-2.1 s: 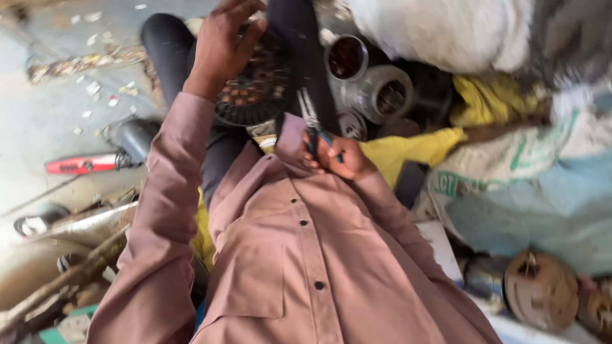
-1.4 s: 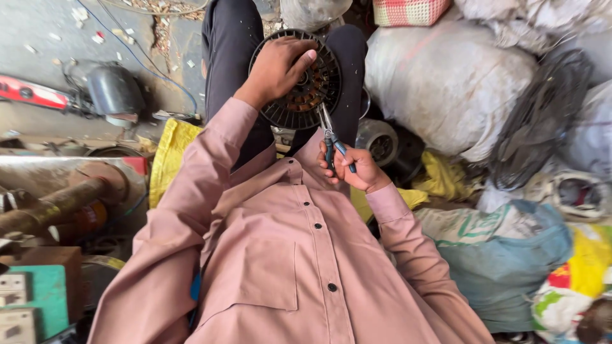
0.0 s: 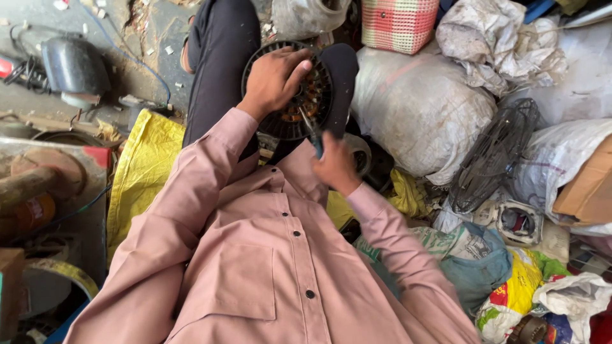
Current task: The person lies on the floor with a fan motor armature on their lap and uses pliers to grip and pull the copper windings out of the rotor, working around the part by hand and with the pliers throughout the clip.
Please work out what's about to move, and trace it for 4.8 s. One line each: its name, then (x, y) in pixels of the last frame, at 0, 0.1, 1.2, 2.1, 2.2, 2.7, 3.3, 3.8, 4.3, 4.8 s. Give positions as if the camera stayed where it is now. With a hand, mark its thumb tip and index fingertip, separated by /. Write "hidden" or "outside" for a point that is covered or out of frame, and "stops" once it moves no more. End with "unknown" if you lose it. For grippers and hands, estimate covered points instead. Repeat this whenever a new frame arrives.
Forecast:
black round fan motor armature with copper windings: (288, 90) (287, 89) (287, 97) (280, 92) (278, 92) (275, 94) (275, 94) (279, 92) (284, 87) (284, 87)
needle-nose pliers with teal and black handles: (314, 134) (312, 138) (340, 162) (324, 140) (325, 138) (309, 133) (327, 140) (356, 168) (361, 162) (357, 176)
left hand: (307, 62)/(308, 50) (306, 64)/(306, 50) (304, 70)/(305, 55) (305, 74)/(303, 60) (304, 72)/(303, 59) (302, 75)/(298, 57) (299, 78)/(297, 60) (296, 72)/(293, 56) (314, 142)/(310, 146) (370, 125)/(367, 122)
right hand: (317, 156)/(324, 148) (308, 164)/(311, 154) (348, 190)/(336, 174) (341, 160)/(326, 153) (337, 158)/(328, 149) (312, 153)/(317, 142) (318, 170)/(319, 157) (361, 174)/(353, 170) (364, 177)/(354, 171) (358, 189)/(351, 181)

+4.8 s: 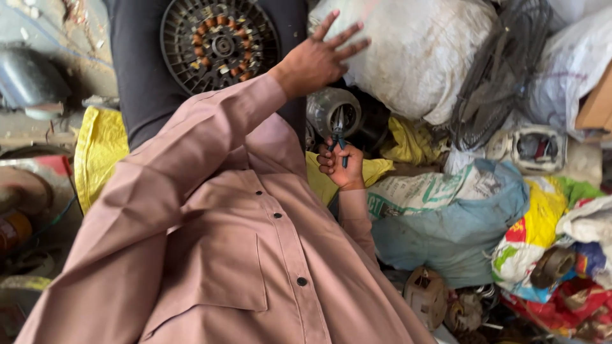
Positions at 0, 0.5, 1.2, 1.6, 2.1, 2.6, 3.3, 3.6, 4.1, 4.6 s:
black round fan motor armature with copper windings: (221, 46) (221, 53) (220, 64) (215, 68) (220, 71) (211, 68) (221, 64) (226, 58) (232, 44) (225, 54)
needle-nose pliers with teal and black handles: (338, 139) (321, 138) (280, 112) (272, 106) (270, 111) (274, 105) (333, 143) (332, 173) (310, 193) (314, 192)
right hand: (341, 152)/(333, 145) (334, 166)/(317, 153) (315, 125)/(297, 124) (290, 124)/(288, 114) (287, 129)/(283, 106) (295, 137)/(288, 118) (340, 148)/(332, 142) (318, 187)/(325, 179) (300, 204)/(316, 194) (304, 202)/(307, 192)

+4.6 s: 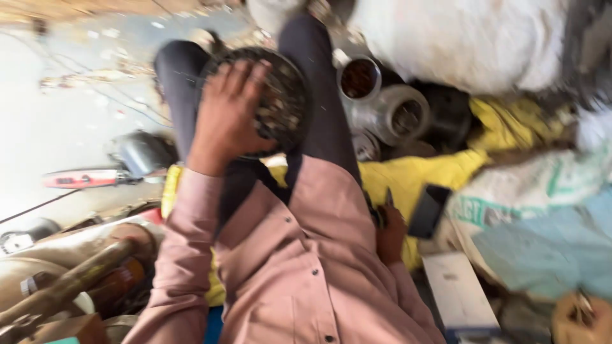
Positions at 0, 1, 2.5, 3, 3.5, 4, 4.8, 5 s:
black round fan motor armature with copper windings: (253, 101) (265, 107) (262, 99) (279, 80) (286, 58) (269, 70) (281, 87) (281, 93)
wire cutter with one blue handle: hidden hidden hidden (396, 160) (358, 119) (345, 117) (316, 125) (319, 133)
left hand: (273, 141)/(265, 62) (295, 157)/(208, 95) (272, 92)/(260, 44) (278, 115)/(292, 73) (303, 97)/(301, 60) (304, 102)/(293, 53) (296, 94)/(279, 57) (294, 92)/(277, 57)
right hand: (380, 217)/(381, 206) (280, 92)/(278, 86) (383, 215)/(385, 213) (400, 161)/(399, 162) (362, 119)/(366, 119) (347, 118)/(354, 119) (321, 152)/(323, 140) (321, 144)/(326, 131)

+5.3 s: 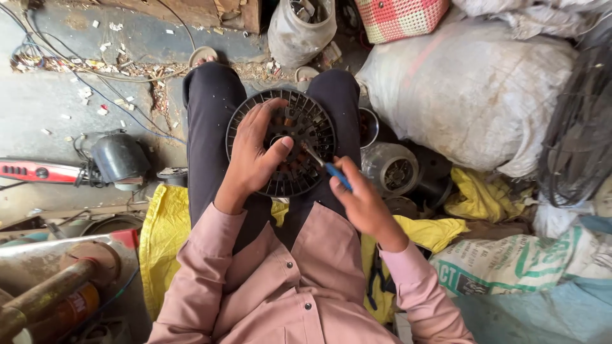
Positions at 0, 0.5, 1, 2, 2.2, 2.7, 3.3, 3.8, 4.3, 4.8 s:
black round fan motor armature with copper windings: (281, 142) (264, 151) (267, 156) (271, 148) (269, 148) (269, 143) (270, 140) (267, 136) (265, 132) (272, 132)
wire cutter with one blue handle: (327, 166) (386, 180) (341, 166) (352, 158) (348, 159) (340, 163) (343, 170) (350, 159) (349, 163) (338, 170)
left hand: (293, 141)/(283, 102) (297, 140)/(275, 97) (298, 144)/(289, 108) (300, 139)/(292, 112) (298, 137)/(289, 111) (298, 138)/(286, 120) (300, 146)/(286, 120) (305, 138)/(291, 93) (281, 139)/(285, 102) (287, 140)/(283, 112)
right hand: (331, 178)/(332, 171) (395, 194)/(393, 189) (344, 171)/(350, 164) (353, 166)/(343, 154) (351, 172)/(341, 147) (348, 185)/(335, 174) (323, 184)/(342, 185) (347, 168)/(351, 167) (360, 178)/(340, 178) (323, 191)/(344, 191)

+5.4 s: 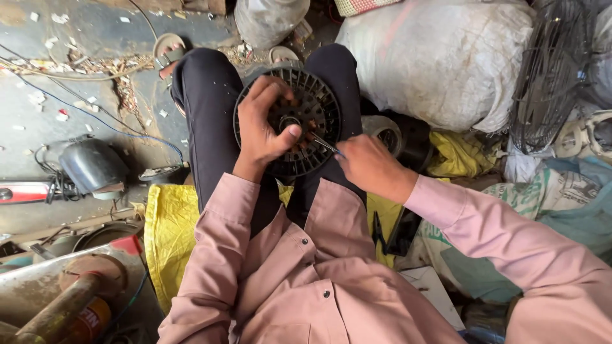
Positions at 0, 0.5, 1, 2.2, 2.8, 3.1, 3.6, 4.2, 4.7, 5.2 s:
black round fan motor armature with copper windings: (288, 121) (284, 116) (284, 120) (279, 125) (283, 127) (290, 132) (286, 132) (283, 140) (287, 145) (286, 140)
wire cutter with one blue handle: (328, 146) (332, 142) (326, 156) (335, 149) (322, 165) (320, 163) (343, 165) (337, 158) (340, 153) (354, 154)
left hand: (299, 127)/(285, 100) (289, 135)/(285, 107) (291, 133)/(277, 114) (306, 140)/(286, 113) (289, 141)/(276, 120) (287, 144)/(275, 124) (314, 132)/(287, 108) (323, 142)/(304, 103) (321, 141)/(306, 108) (324, 138)/(306, 110)
right hand: (340, 158)/(342, 156) (350, 155)/(340, 161) (315, 180)/(335, 178) (338, 155)/(342, 164) (312, 167)/(320, 182) (320, 165)/(325, 162) (344, 175)/(343, 168) (335, 169)/(329, 158) (331, 155)/(335, 152) (354, 163)/(347, 153)

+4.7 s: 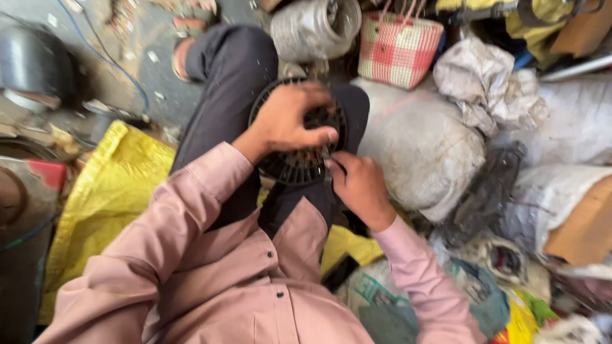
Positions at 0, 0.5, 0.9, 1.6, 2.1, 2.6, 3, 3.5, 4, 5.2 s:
black round fan motor armature with copper windings: (297, 131) (299, 127) (294, 127) (300, 123) (305, 124) (313, 122) (309, 122) (306, 122) (313, 126) (335, 105)
wire cutter with one blue handle: (334, 163) (342, 171) (340, 169) (335, 170) (323, 176) (332, 169) (330, 173) (325, 172) (323, 163) (334, 173)
left hand: (334, 140)/(327, 108) (339, 139)/(326, 110) (343, 155)/(337, 90) (338, 143)/(333, 96) (335, 156)/(327, 101) (333, 155)/(330, 100) (329, 154)/(330, 102) (331, 150)/(323, 98) (339, 149)/(323, 98) (341, 153)/(327, 94)
right hand: (326, 161)/(329, 161) (339, 179)/(336, 168) (336, 173)/(342, 164) (331, 190)/(325, 187) (309, 177)/(327, 184) (330, 178)/(332, 188) (325, 179)/(323, 181) (307, 182)/(323, 193) (329, 174)/(336, 177) (340, 183)/(331, 174)

